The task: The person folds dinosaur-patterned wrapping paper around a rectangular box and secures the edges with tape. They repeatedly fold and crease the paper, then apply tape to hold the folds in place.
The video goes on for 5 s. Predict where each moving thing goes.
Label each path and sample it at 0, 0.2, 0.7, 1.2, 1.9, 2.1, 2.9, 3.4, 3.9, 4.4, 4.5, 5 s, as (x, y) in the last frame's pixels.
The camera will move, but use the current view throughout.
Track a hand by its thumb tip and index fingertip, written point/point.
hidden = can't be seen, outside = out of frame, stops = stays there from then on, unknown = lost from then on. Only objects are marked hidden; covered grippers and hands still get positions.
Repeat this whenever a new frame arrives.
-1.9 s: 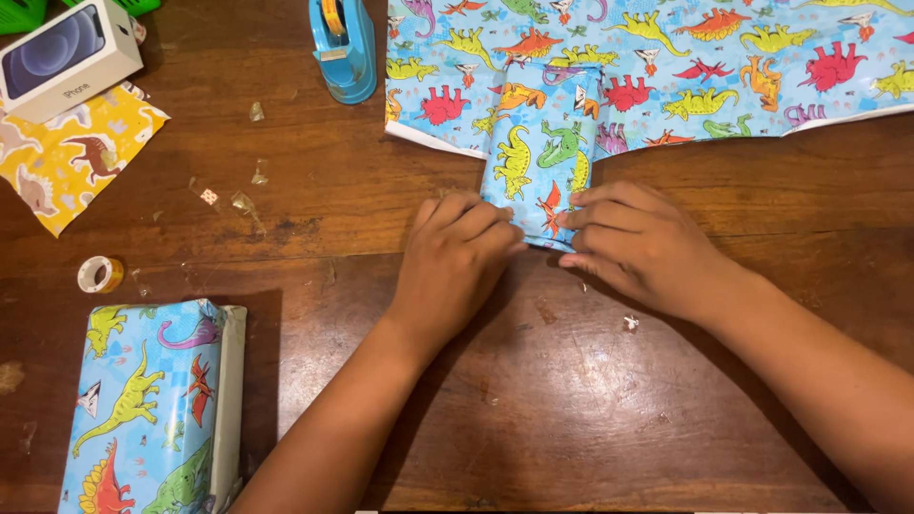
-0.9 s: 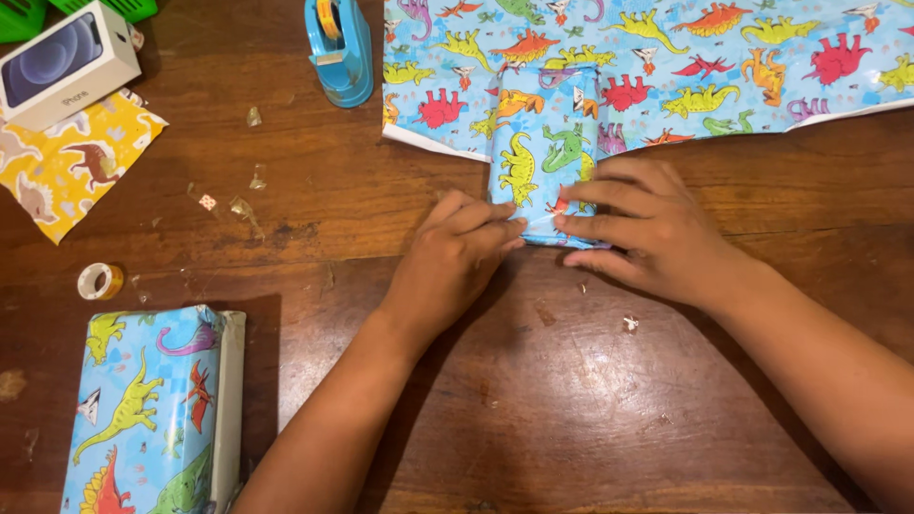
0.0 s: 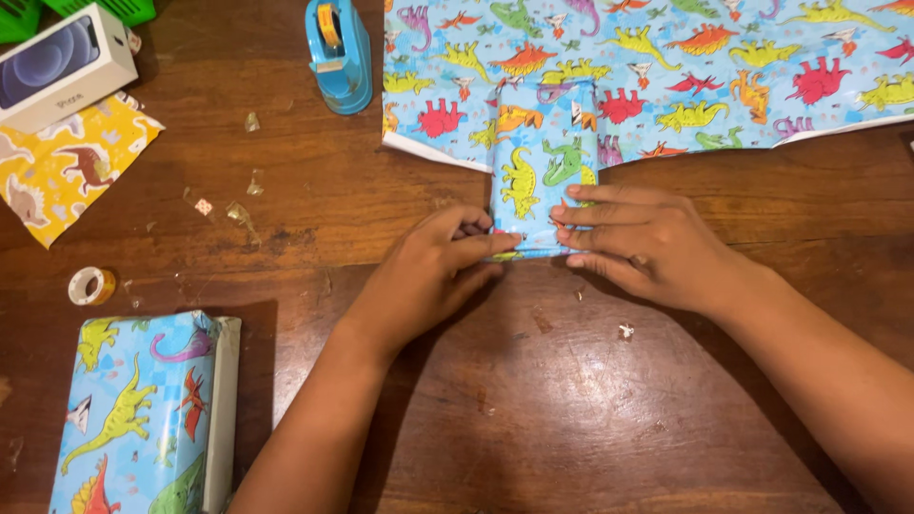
left hand: (497, 274)/(514, 241) (500, 265)/(514, 238) (501, 257)/(508, 239) (503, 256)/(505, 242) (533, 261)/(531, 244) (534, 257)/(531, 246) (533, 266)/(535, 258) (533, 264)/(531, 261) (531, 262)/(521, 242) (516, 250)/(520, 234) (515, 247)/(517, 229) (514, 247)/(520, 211)

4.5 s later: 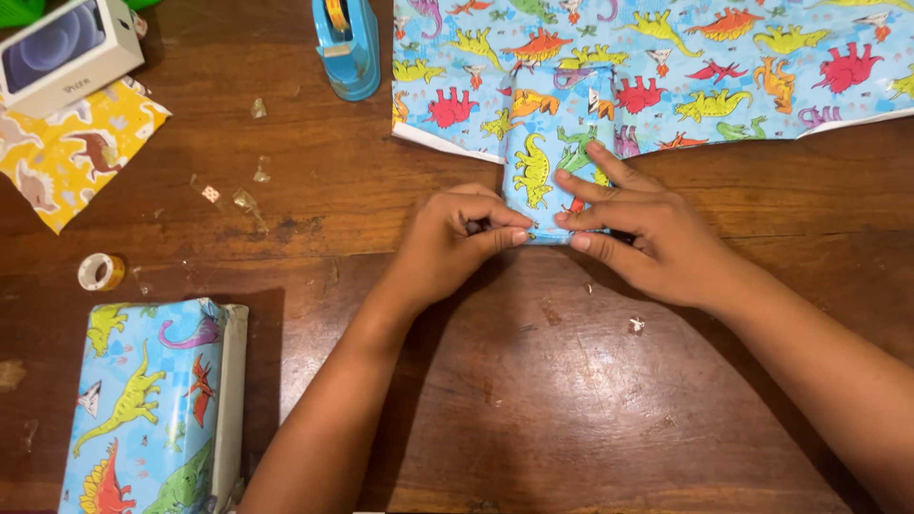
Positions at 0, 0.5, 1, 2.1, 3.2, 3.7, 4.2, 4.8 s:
left hand: (523, 239)/(526, 221) (522, 239)/(529, 202) (520, 245)/(540, 232) (448, 168)/(451, 163) (340, 19)/(342, 36) (336, 27)/(347, 44) (332, 39)/(340, 68) (338, 64)/(347, 84)

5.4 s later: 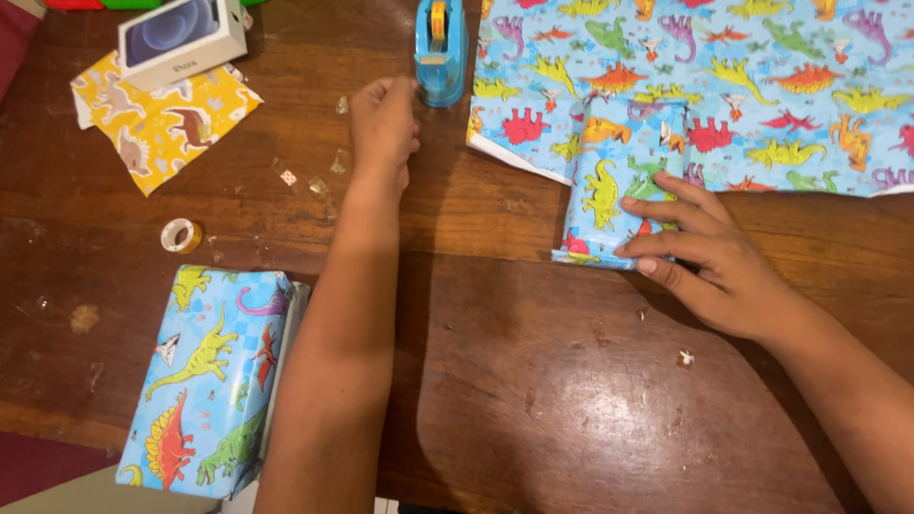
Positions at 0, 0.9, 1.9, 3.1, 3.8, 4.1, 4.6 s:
piece of clear tape: (424, 74) (429, 67) (425, 65) (594, 182) (616, 246) (625, 259) (625, 259)
left hand: (409, 80)/(416, 93) (425, 72)/(432, 90) (426, 69)/(432, 85) (596, 174)/(614, 89) (610, 251)/(619, 235) (614, 266)/(638, 220) (616, 268)/(629, 244)
right hand: (641, 267)/(625, 255) (641, 269)/(625, 256) (639, 266)/(621, 252) (635, 270)/(616, 251) (634, 273)/(622, 243) (632, 270)/(618, 241) (628, 289)/(621, 243)

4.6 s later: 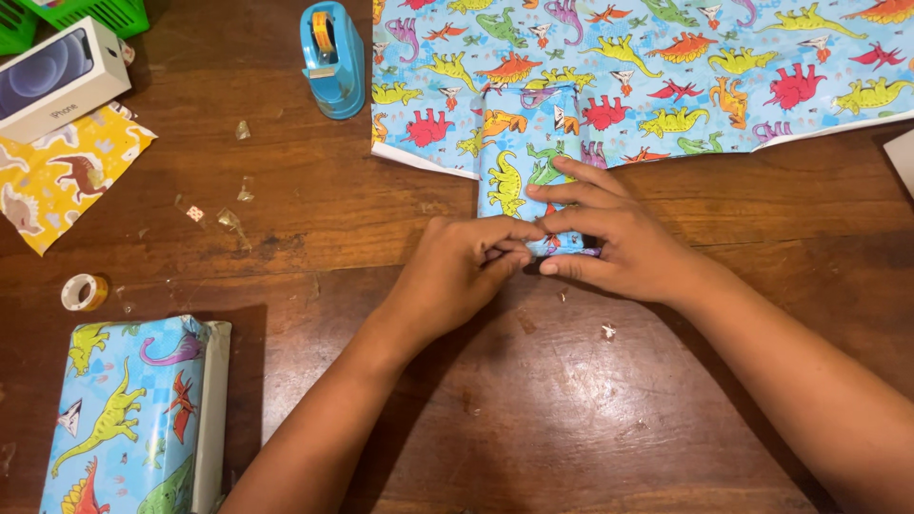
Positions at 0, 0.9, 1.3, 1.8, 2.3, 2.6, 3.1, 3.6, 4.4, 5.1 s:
left hand: (527, 257)/(535, 232) (521, 262)/(534, 231) (525, 260)/(536, 236) (529, 252)/(537, 233) (525, 257)/(518, 233) (524, 265)/(536, 256) (525, 257)/(526, 242) (524, 258)/(526, 233) (493, 265)/(491, 233) (494, 265)/(507, 240)
right hand: (547, 275)/(534, 232) (547, 263)/(537, 232) (544, 262)/(538, 232) (547, 260)/(539, 228) (549, 264)/(538, 210) (550, 260)/(546, 191) (547, 263)/(543, 206) (548, 266)/(538, 229) (551, 265)/(542, 240) (592, 275)/(560, 223)

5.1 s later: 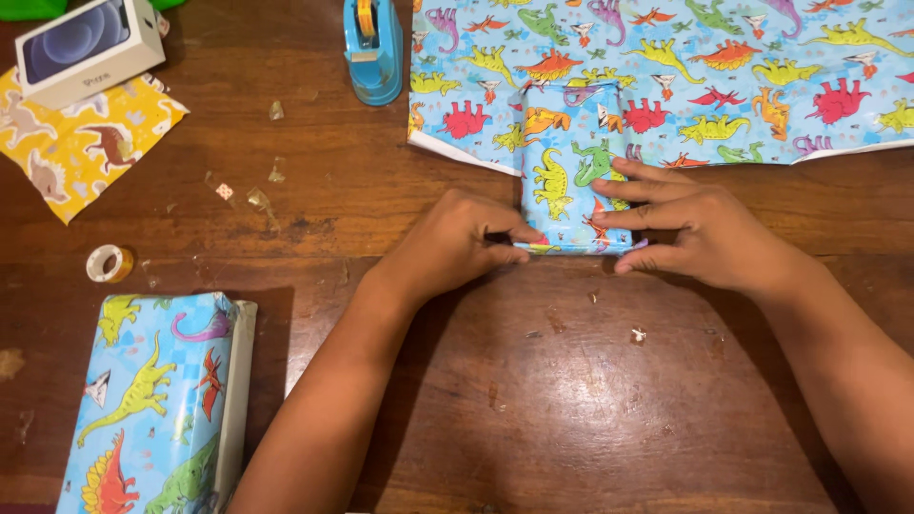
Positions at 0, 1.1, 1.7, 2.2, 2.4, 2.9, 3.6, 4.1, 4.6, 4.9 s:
small box wrapped in blue dinosaur paper: (576, 168) (561, 182) (558, 177) stops
left hand: (527, 259)/(542, 235) (587, 287)/(601, 252) (579, 256)/(585, 247) (585, 273)/(590, 252) (577, 262)/(587, 255) (576, 257)/(587, 253) (583, 258)/(589, 248) (582, 260)/(580, 258) (579, 258)/(585, 255) (580, 262)/(597, 251)
right hand: (622, 275)/(594, 221) (612, 280)/(591, 211) (593, 269)/(598, 177) (582, 269)/(595, 178) (581, 272)/(603, 166) (582, 269)/(631, 144) (579, 275)/(670, 156) (575, 282)/(632, 157) (591, 273)/(625, 160) (587, 272)/(622, 165)

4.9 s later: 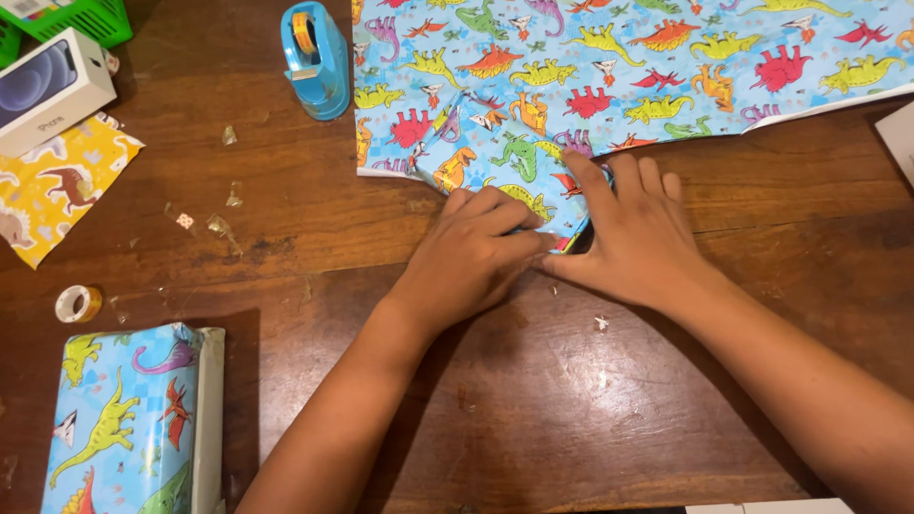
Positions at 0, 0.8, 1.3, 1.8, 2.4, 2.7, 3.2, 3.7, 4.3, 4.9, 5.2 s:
right hand: (549, 268)/(571, 158) (553, 255)/(572, 143) (550, 281)/(600, 122) (554, 264)/(608, 119) (558, 249)/(580, 140) (554, 255)/(571, 150) (556, 250)/(563, 150) (551, 267)/(561, 159) (560, 263)/(556, 159) stops

